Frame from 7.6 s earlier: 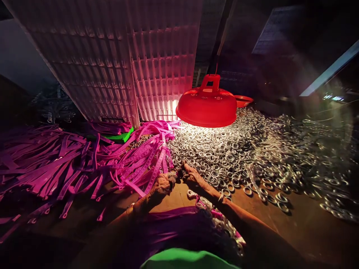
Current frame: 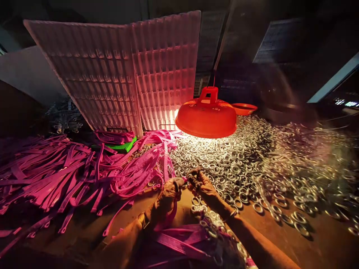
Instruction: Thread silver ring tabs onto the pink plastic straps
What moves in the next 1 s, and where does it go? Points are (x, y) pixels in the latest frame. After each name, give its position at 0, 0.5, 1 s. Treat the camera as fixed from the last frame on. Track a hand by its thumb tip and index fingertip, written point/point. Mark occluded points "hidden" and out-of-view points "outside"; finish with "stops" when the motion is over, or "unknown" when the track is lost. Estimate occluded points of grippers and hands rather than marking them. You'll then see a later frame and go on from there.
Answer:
pink plastic strap: (173, 208) (177, 215) (178, 216)
silver ring tab: (192, 175) (193, 185) (191, 186)
right hand: (187, 176)/(188, 176) (195, 182)/(195, 188) (192, 181)/(192, 187)

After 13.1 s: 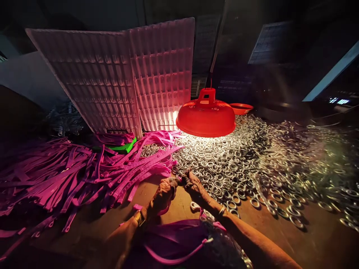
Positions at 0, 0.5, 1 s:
pink plastic strap: hidden (162, 216) (177, 255)

